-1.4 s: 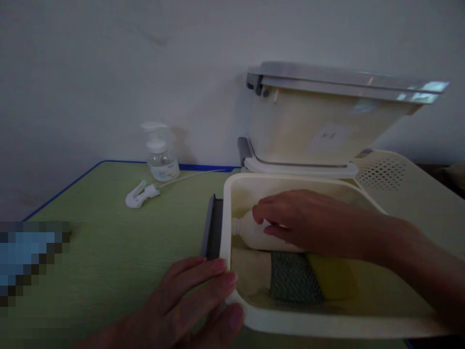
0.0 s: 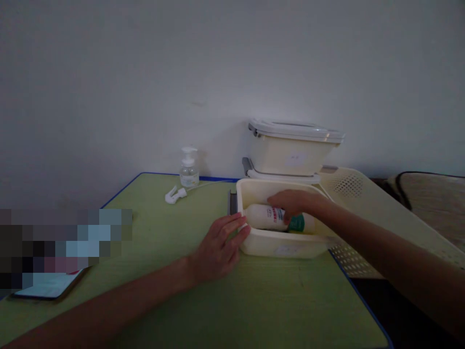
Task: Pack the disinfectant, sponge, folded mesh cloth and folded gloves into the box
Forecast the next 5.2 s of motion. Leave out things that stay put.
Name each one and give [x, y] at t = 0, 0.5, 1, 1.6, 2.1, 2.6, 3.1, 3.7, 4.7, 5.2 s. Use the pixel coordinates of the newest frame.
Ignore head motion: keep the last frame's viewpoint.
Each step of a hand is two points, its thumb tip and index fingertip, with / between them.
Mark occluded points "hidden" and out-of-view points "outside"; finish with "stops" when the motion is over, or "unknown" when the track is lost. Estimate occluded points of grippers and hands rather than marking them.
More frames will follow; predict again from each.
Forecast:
white box lid with grey handle: [295, 129] [295, 129] [297, 128] [297, 126] [313, 119] [312, 166] [297, 199] [292, 206] stops
left hand: [235, 241]/[253, 227] [251, 175]/[251, 153] [278, 129]/[253, 116] [277, 129]/[269, 123] [280, 137]/[266, 113] unknown
right hand: [267, 210]/[263, 204] [318, 157]/[313, 161] [339, 139]/[339, 134] [334, 133]/[335, 125] [359, 141]/[377, 115] [369, 211]/[404, 184] [344, 242]/[373, 222] [338, 244]/[356, 225] [357, 228]/[355, 229] [352, 226]/[360, 219]

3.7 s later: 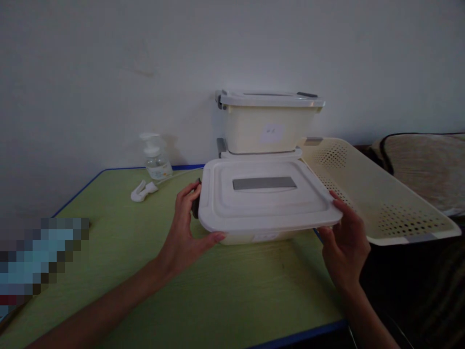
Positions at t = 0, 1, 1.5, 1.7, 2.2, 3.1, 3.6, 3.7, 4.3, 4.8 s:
left hand: [224, 230]/[205, 184] [205, 213]/[214, 186] [210, 199]/[207, 176] [211, 197]/[189, 170] [210, 196]/[185, 169] [209, 197]/[185, 165] [209, 197]/[186, 166] [210, 197]/[187, 166] [210, 197]/[187, 164] [209, 198]/[191, 163]
right hand: [317, 222]/[336, 201] [337, 204]/[335, 205] [331, 202]/[341, 193] [331, 201]/[332, 194] [331, 201]/[338, 190] [331, 202]/[339, 188] [332, 204]/[336, 186] [331, 204]/[335, 186] [333, 205]/[332, 189] [332, 205]/[332, 190]

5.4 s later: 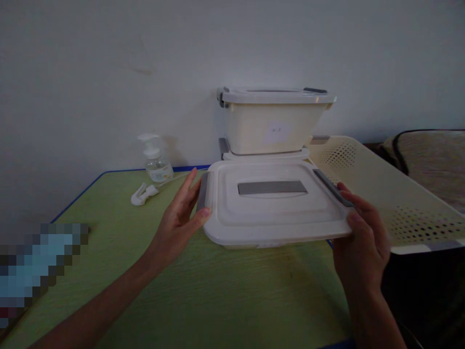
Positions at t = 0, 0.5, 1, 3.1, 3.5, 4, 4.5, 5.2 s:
white box lid with grey handle: [272, 192] [271, 193] [272, 191] [279, 89] stops
white spray trigger with tube: [145, 193] [145, 193] [145, 193] [145, 193] [145, 193] [151, 194] [156, 195] [149, 189]
left hand: [211, 205]/[194, 166] [218, 195]/[206, 170] [209, 189]/[208, 172] [221, 82]/[209, 56] [214, 202]/[222, 175] [165, 192]/[149, 172] [154, 199]/[157, 191] [145, 190]/[156, 193]
right hand: [348, 211]/[346, 196] [328, 189]/[325, 181] [322, 191]/[318, 198] unknown

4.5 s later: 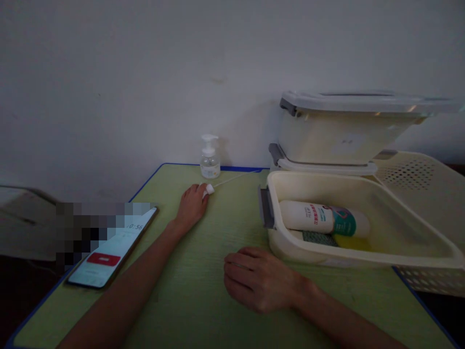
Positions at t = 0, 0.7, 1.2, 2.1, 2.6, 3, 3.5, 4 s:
white spray trigger with tube: [208, 190] [211, 184] [261, 175] [294, 189] [292, 191] [293, 192] [289, 193] [290, 190]
left hand: [206, 193]/[207, 186] [208, 185]/[213, 189] [260, 181]/[255, 177] [288, 188]/[281, 188] [285, 190]/[284, 191] [287, 190]/[286, 190] [285, 192]/[285, 191] [282, 192]/[285, 185]

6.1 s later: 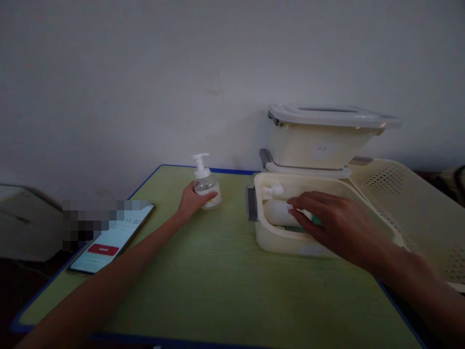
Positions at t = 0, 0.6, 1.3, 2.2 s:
clear pump bottle: [207, 187] [251, 190] [328, 191] [309, 229]
left hand: [217, 191]/[206, 184] [230, 160]/[266, 179] [296, 173]/[266, 144] [274, 228]/[271, 228]
right hand: [294, 208]/[287, 208] [240, 241]/[262, 171] [336, 226]/[317, 170] [338, 236]/[312, 222]

